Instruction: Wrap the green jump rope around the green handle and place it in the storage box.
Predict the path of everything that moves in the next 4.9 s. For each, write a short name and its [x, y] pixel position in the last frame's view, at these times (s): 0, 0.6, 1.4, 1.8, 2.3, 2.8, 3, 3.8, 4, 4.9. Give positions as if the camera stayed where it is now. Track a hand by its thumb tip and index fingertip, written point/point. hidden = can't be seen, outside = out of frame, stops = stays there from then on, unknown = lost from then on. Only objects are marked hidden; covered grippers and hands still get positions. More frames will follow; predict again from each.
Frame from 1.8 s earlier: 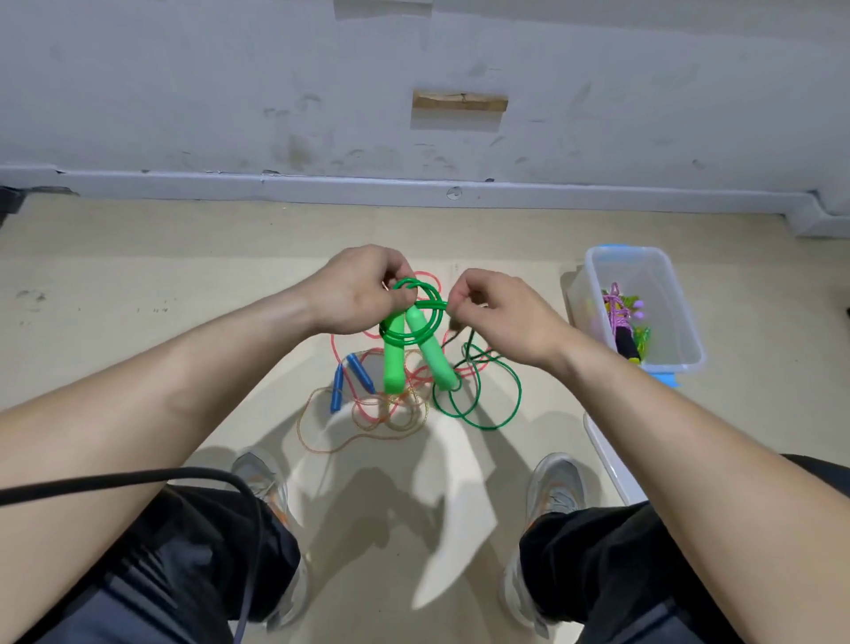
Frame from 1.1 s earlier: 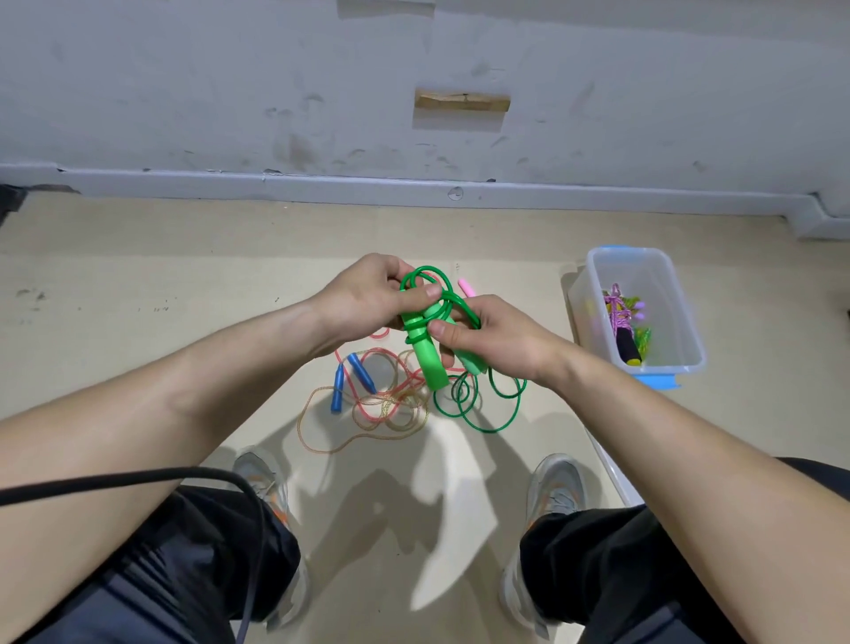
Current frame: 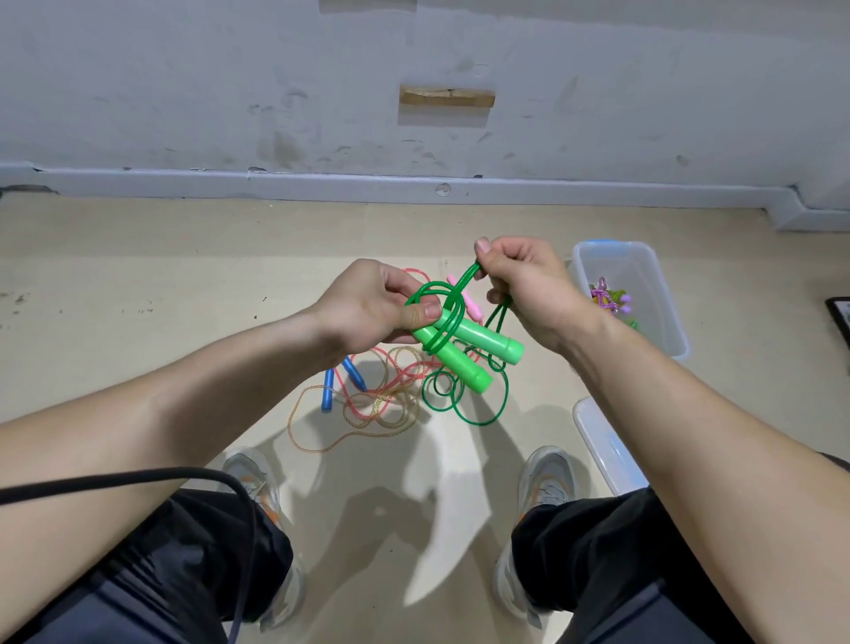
green jump rope: [453, 335] [405, 258] [416, 268] [411, 273] [417, 278] [396, 265] [401, 273] [452, 307] [442, 311] [448, 304]
left hand: [438, 311]/[438, 311] [376, 242]/[377, 245] [394, 256]/[383, 255] [394, 267]/[376, 257] [414, 271]/[407, 252] [383, 253]/[371, 244] [391, 261]/[378, 240] [438, 305]/[440, 279] [432, 305]/[429, 281] [443, 303]/[441, 269]
right hand: [475, 244]/[482, 275] [424, 300]/[411, 321] [432, 289]/[447, 279] [426, 295]/[410, 278] [423, 299]/[406, 285] [409, 321]/[415, 344] [416, 311]/[431, 332] [447, 272]/[461, 278] [434, 273]/[453, 283] [458, 275]/[443, 285]

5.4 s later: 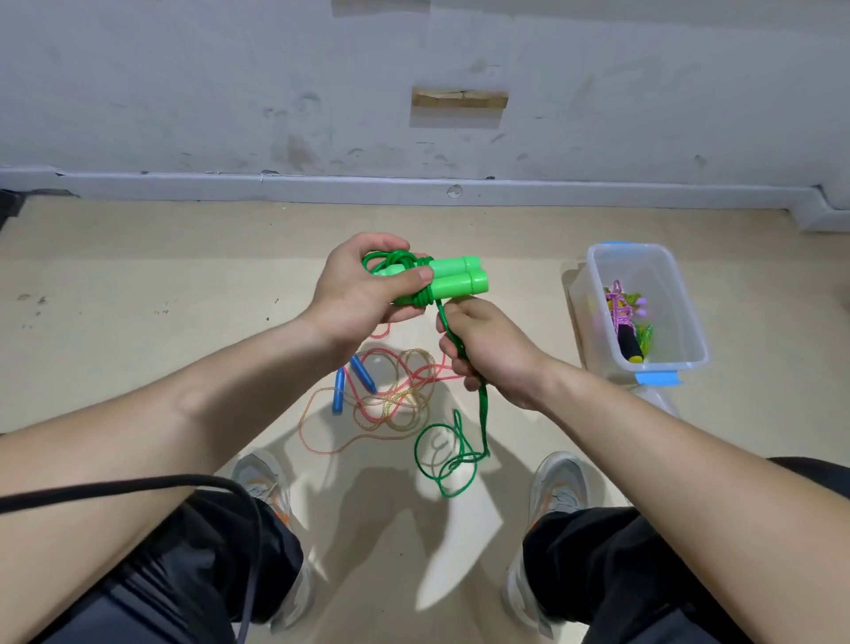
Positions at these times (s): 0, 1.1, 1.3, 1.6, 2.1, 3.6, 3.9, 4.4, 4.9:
green jump rope: [432, 280] [412, 277] [434, 297] [466, 324] [438, 275] [437, 270] [440, 279] [453, 339] [459, 287]
left hand: [429, 274]/[409, 250] [413, 277]/[407, 252] [438, 305]/[434, 271] [463, 331]/[462, 282] [430, 267]/[426, 253] [426, 254]/[413, 245] [431, 282]/[421, 272] [445, 333]/[447, 305] [455, 279]/[427, 254]
right hand: [446, 309]/[441, 330] [441, 305]/[438, 305] [453, 300]/[454, 298] [464, 291]/[479, 286] [462, 302]/[463, 329] [454, 298]/[434, 317] [428, 325]/[450, 349] [454, 326]/[465, 306] [473, 292]/[463, 294]

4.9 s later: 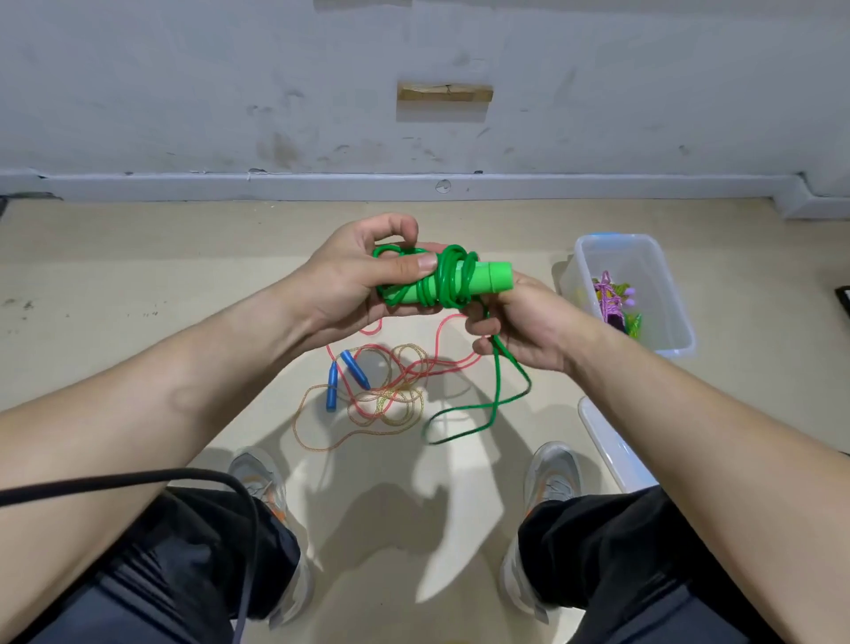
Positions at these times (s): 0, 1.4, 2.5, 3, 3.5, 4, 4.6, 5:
green jump rope: [445, 277] [424, 266] [429, 277] [410, 263] [413, 272] [419, 280] [413, 270] [428, 282]
left hand: [439, 269]/[412, 245] [408, 257]/[373, 255] [417, 275]/[422, 251] [423, 258]/[405, 236] [429, 286]/[421, 249] [432, 302]/[432, 260] [424, 289]/[425, 241] [431, 303]/[446, 277]
right hand: [460, 283]/[450, 285] [441, 294]/[434, 313] [460, 256]/[455, 269] [464, 244]/[455, 266] [488, 238]/[477, 261] [486, 250]/[474, 267] [479, 240]/[465, 259] [486, 247]/[476, 270]

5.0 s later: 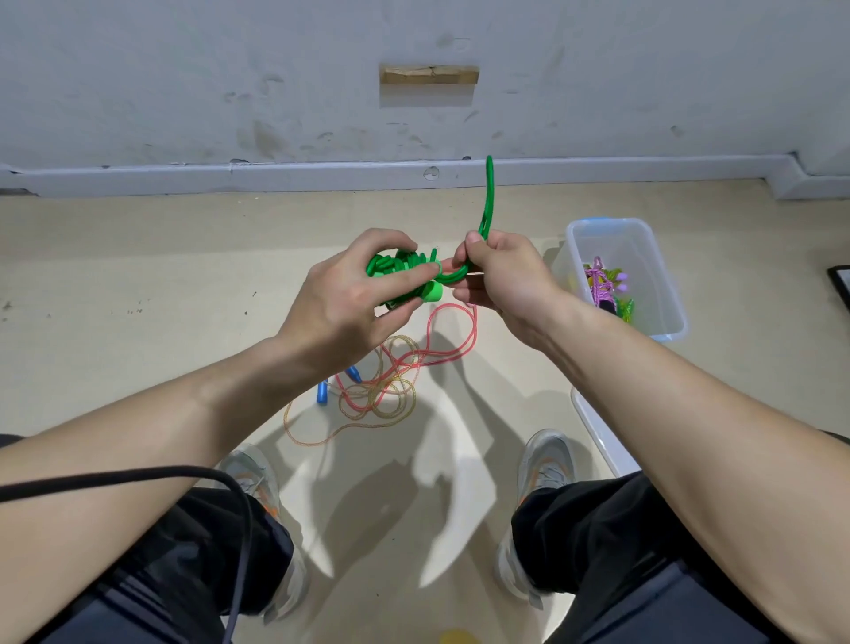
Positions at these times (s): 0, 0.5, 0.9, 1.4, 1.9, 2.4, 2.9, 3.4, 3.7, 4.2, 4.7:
green jump rope: [410, 272] [410, 267] [418, 280] [415, 280] [408, 289] [406, 307] [395, 304] [394, 310] [389, 315] [398, 298] [404, 324]
left hand: [413, 294]/[428, 267] [414, 283]/[420, 253] [423, 295]/[431, 264] [428, 307]/[420, 252] [429, 311]/[411, 270] [437, 323]/[422, 315] [430, 303]/[419, 301] [430, 318]/[416, 312] [413, 312]/[410, 313] [391, 259]/[379, 282] [404, 298]/[388, 308]
right hand: [470, 234]/[459, 258] [454, 259]/[436, 254] [457, 262]/[433, 267] [447, 297]/[438, 271] [435, 276]/[432, 270] [455, 285]/[428, 276] [451, 286]/[418, 279] [424, 296]/[425, 286] [435, 286]/[431, 277] [434, 289]/[432, 287] [419, 290]/[430, 293]

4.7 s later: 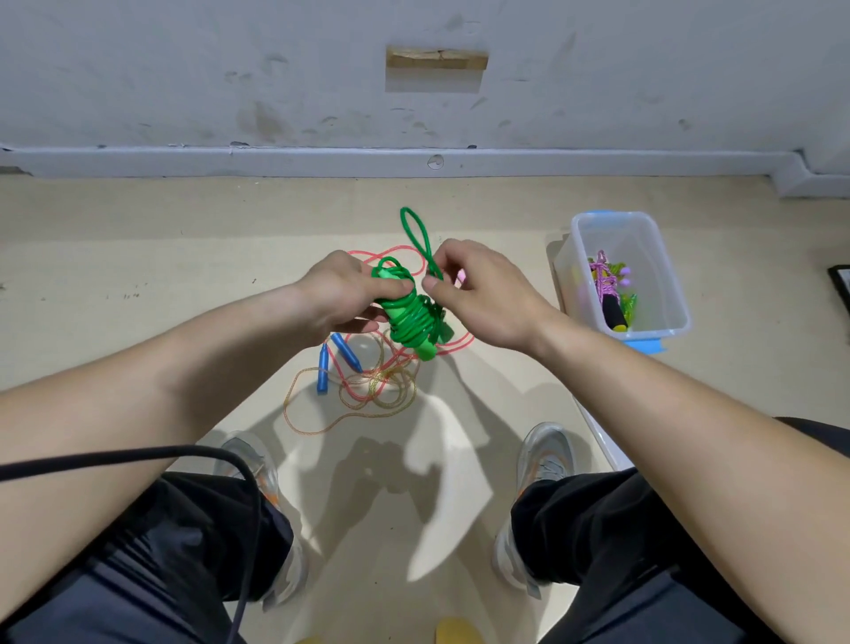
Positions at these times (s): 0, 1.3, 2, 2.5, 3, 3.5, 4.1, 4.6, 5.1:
green jump rope: [412, 312] [437, 294] [443, 301] [446, 303] [446, 295] [443, 307] [450, 297] [464, 263] [510, 252]
left hand: [412, 286]/[395, 296] [412, 257]/[421, 251] [418, 272]/[427, 264] [424, 274]/[428, 258] [420, 277]/[432, 260] [411, 249]/[422, 274] [393, 252]/[392, 267] [424, 206]/[425, 215] [505, 155]/[511, 162]
right hand: [428, 278]/[439, 281] [456, 221]/[474, 262] [449, 232]/[471, 277] [439, 243]/[475, 278] [458, 228]/[467, 263] [412, 268]/[430, 279] [421, 299]/[445, 293] [429, 293]/[466, 261] [526, 266]/[518, 245]

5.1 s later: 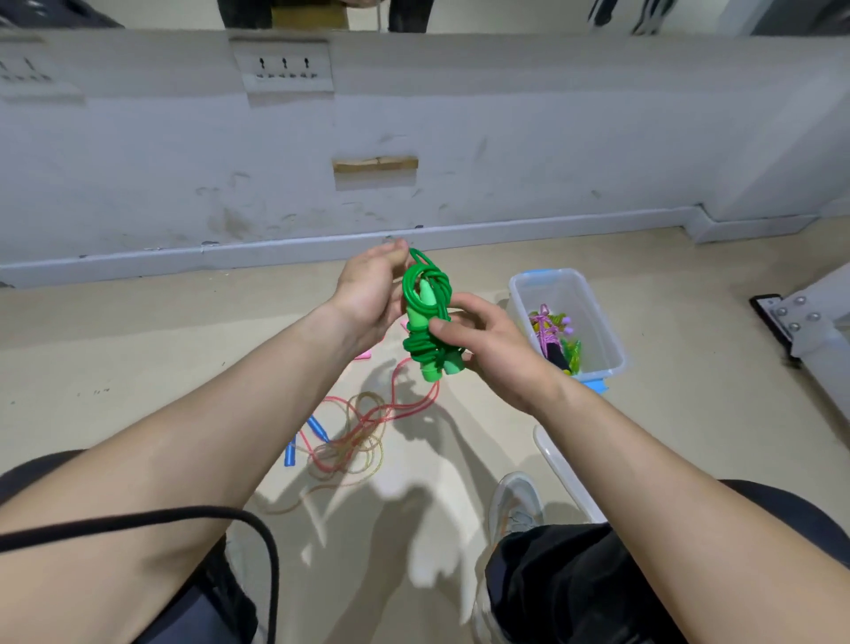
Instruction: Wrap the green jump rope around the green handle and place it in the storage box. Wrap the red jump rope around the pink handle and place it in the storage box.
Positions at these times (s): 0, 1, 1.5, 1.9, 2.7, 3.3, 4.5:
green jump rope: [429, 319] [585, 328] [573, 343] [579, 351] stops
red jump rope with pink handles: [372, 412] [372, 412] [372, 412] [372, 412] [372, 412] [307, 345] [242, 334]
left hand: [408, 245]/[415, 249] [570, 321]/[579, 316] [546, 342]/[550, 347] [472, 369]/[473, 381] [311, 443]/[318, 440] [303, 406]/[310, 403] [287, 243]/[305, 268]
right hand: [434, 331]/[427, 314] [584, 317]/[603, 320] [588, 343]/[591, 341] [523, 366]/[522, 366] [388, 422]/[383, 425] [359, 379]/[352, 360] [342, 370]/[317, 369]

